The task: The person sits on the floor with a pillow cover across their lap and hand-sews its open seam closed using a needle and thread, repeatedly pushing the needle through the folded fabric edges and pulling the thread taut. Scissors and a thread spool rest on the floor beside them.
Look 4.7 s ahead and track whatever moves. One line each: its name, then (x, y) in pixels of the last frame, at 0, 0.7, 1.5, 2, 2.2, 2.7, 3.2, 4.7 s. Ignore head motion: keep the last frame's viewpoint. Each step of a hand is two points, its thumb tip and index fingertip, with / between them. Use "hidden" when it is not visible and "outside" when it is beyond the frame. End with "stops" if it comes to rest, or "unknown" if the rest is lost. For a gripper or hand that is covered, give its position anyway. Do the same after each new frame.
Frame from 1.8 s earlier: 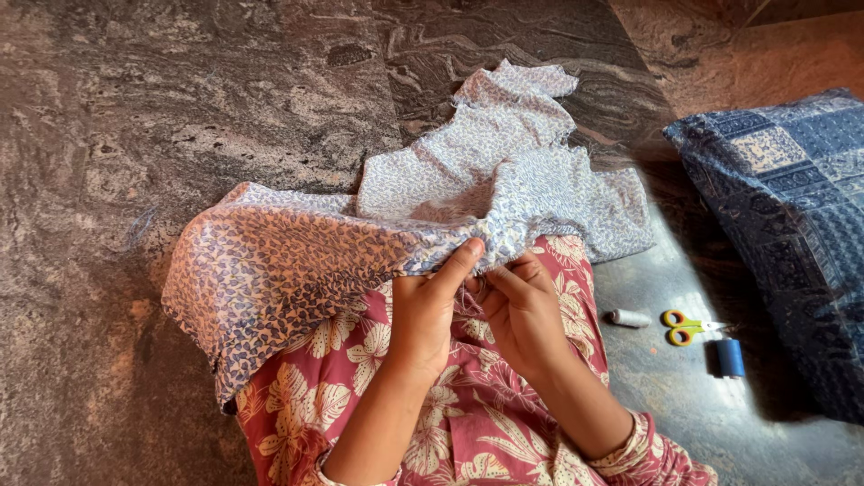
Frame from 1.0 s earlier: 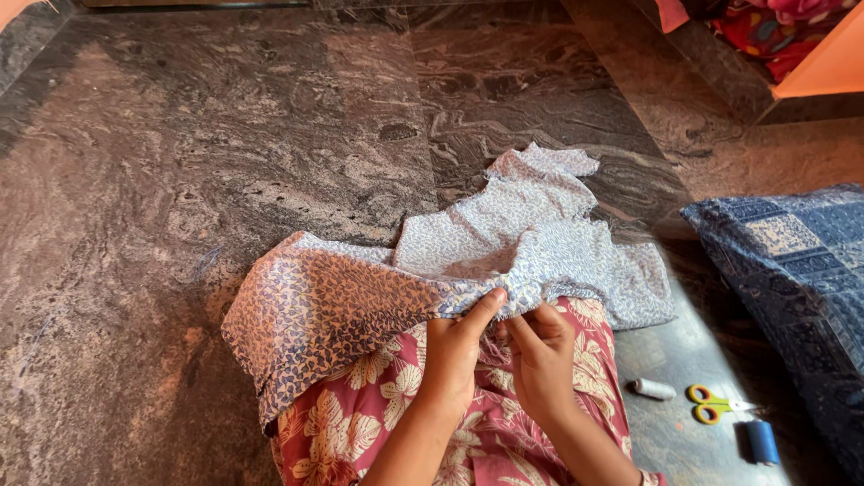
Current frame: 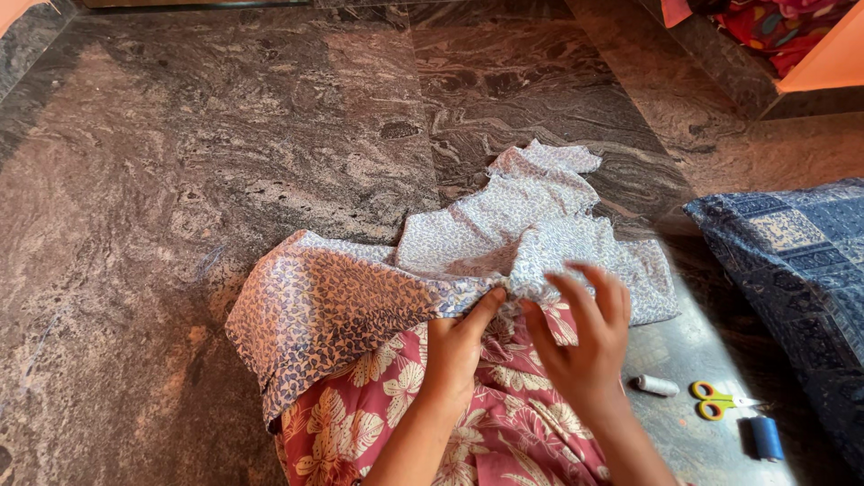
white and blue leaf-print pillow cover: (466, 279) (457, 278) (461, 278) (461, 280) (449, 272) (454, 242) (440, 260) (447, 274)
sewing needle with white thread: hidden (489, 283) (821, 262) outside outside (816, 276) (535, 248) (479, 271)
left hand: (499, 295)/(497, 289) (493, 295)/(493, 288) (488, 290)/(483, 278) (484, 294)/(479, 283) (469, 295)/(454, 275) (447, 249)/(439, 246) (463, 266)/(460, 287) (477, 283)/(473, 273)
right hand: (532, 306)/(547, 283) (514, 280)/(512, 276) (824, 261)/(834, 263) outside outside (830, 291)/(830, 266) (553, 259)/(547, 247) (506, 295)/(483, 271)

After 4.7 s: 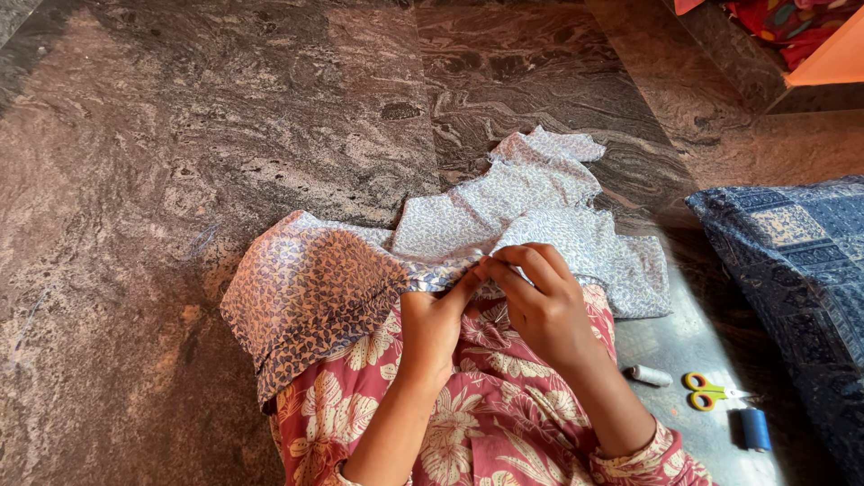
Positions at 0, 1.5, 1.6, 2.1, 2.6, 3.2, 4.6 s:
sewing needle with white thread: (483, 261) (683, 291) (704, 300) (731, 315) (660, 298) (488, 306) (501, 294)
left hand: (480, 272)/(476, 262) (488, 276)/(484, 283) (487, 275)/(483, 281) (483, 272)/(478, 273) (485, 279)/(484, 289) (484, 280)/(477, 283) (489, 281)/(483, 278)
right hand: (509, 285)/(488, 261) (696, 299)/(695, 291) (717, 304)/(718, 301) (763, 319)/(755, 319) (674, 301)/(674, 296) (498, 305)/(502, 312) (507, 296)/(511, 290)

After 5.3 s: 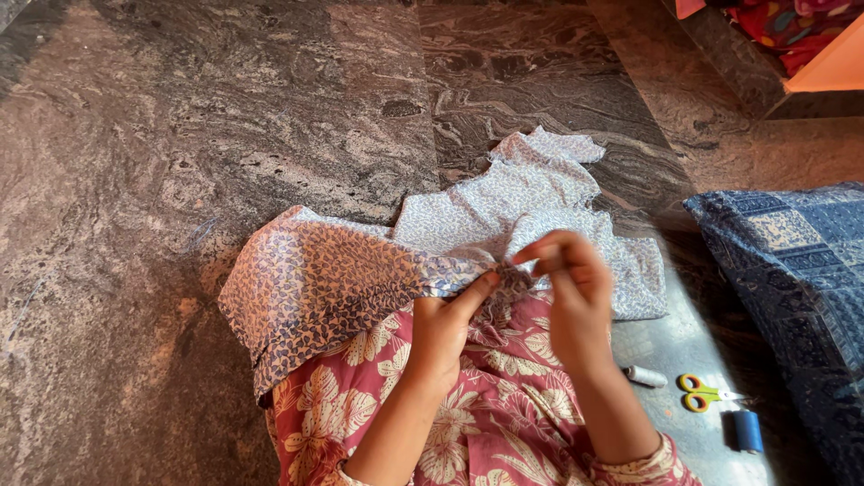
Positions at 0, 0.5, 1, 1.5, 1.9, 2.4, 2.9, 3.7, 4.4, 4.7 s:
sewing needle with white thread: (513, 261) (780, 267) (846, 283) (513, 257) (499, 261) (488, 269) (485, 320) (605, 289) (730, 316) (486, 315)
left hand: (490, 278)/(485, 267) (492, 280)/(490, 286) (492, 281)/(493, 283) (488, 282)/(481, 274) (488, 281)/(484, 264) (491, 283)/(489, 276) (495, 277)/(487, 286) (492, 278)/(485, 284) (493, 278)/(484, 286) (489, 281)/(482, 279)
right hand: (546, 246)/(536, 247) (795, 271)/(814, 259) outside (538, 267)/(515, 254) (527, 274)/(504, 257) (515, 292)/(491, 269) (515, 329)/(504, 324) (632, 296)/(620, 292) (713, 313)/(704, 324) (512, 317)/(509, 320)

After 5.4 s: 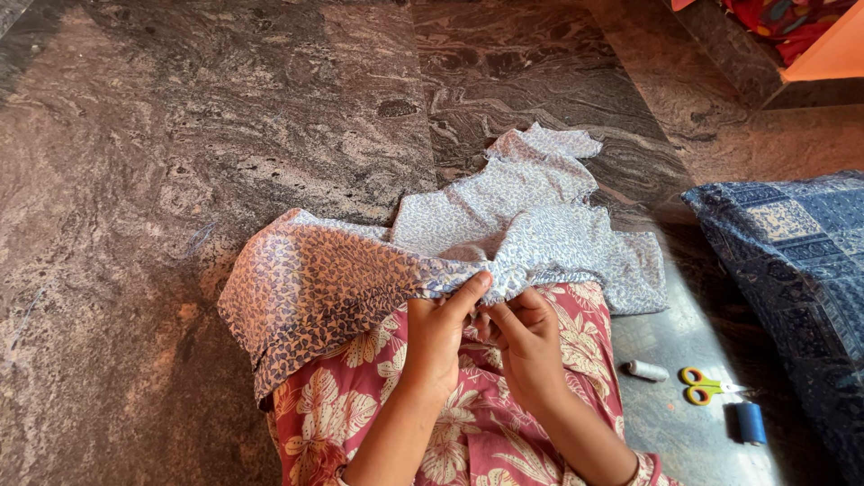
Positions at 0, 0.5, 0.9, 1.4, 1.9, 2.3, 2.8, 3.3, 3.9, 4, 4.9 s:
sewing needle with white thread: (486, 305) (490, 305) (493, 302) (506, 293) (499, 273) (761, 253) (853, 301) (540, 261) (507, 267) (502, 270) (523, 332)
left hand: (483, 278)/(479, 273) (483, 280)/(478, 268) (485, 279)/(478, 267) (489, 281)/(480, 273) (490, 283)/(485, 270) (494, 286)/(489, 284) (496, 288)/(488, 281) (495, 288)/(483, 271) (497, 289)/(488, 271) (497, 290)/(488, 274) (498, 282)/(485, 271)
right hand: (493, 304)/(490, 301) (492, 304)/(491, 302) (494, 302)/(491, 298) (509, 294)/(510, 288) (514, 282)/(510, 263) (773, 252)/(777, 261) outside (563, 270)/(549, 260) (532, 281)/(511, 265) (528, 284)/(508, 268) (533, 329)/(527, 327)

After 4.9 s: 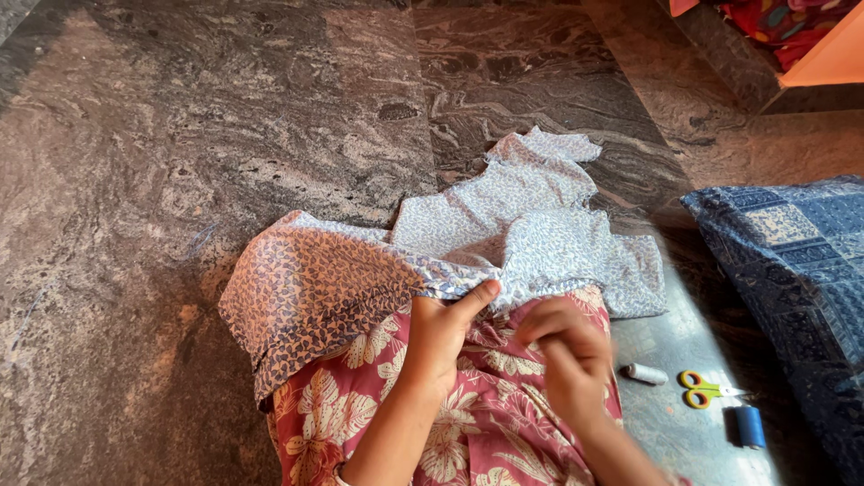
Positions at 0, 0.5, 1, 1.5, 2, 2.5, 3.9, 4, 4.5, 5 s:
sewing needle with white thread: (518, 335) (501, 308) (668, 289) (612, 293) (558, 297) (505, 302) (497, 314) (499, 313) (488, 290) (646, 248)
left hand: (495, 286)/(482, 275) (492, 288)/(483, 282) (485, 286)/(477, 283) (493, 301)/(483, 314) (488, 305)/(471, 321) (492, 279)/(488, 286) (486, 296)/(481, 287) (487, 298)/(482, 288) stops
right hand: (529, 332)/(523, 329) (506, 299)/(501, 290) (677, 301)/(680, 296) (655, 358)/(644, 356) (480, 336)/(485, 337) (510, 306)/(508, 304) (499, 316)/(499, 313) (502, 315)/(503, 306) (506, 303)/(504, 286) (659, 252)/(659, 275)

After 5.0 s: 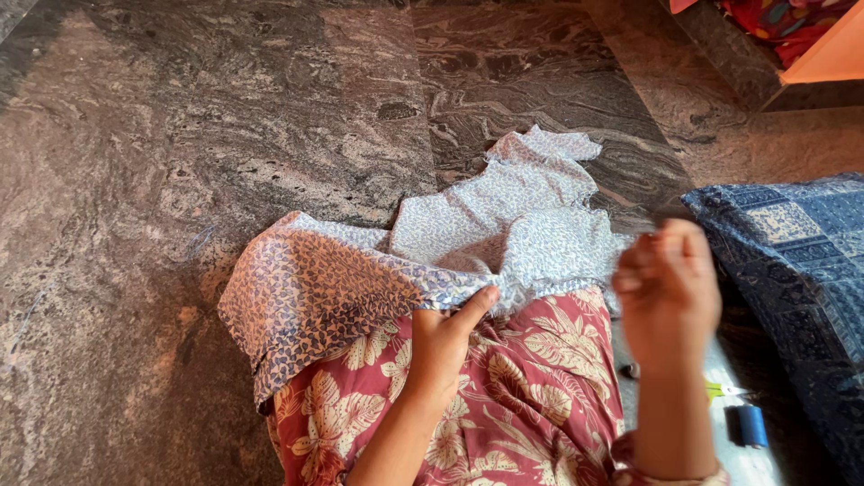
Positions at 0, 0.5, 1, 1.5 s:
sewing needle with white thread: (655, 236) (834, 303) (725, 270) (507, 272)
right hand: (669, 240)/(669, 263) outside (752, 257)/(754, 262) (539, 289)/(512, 270)

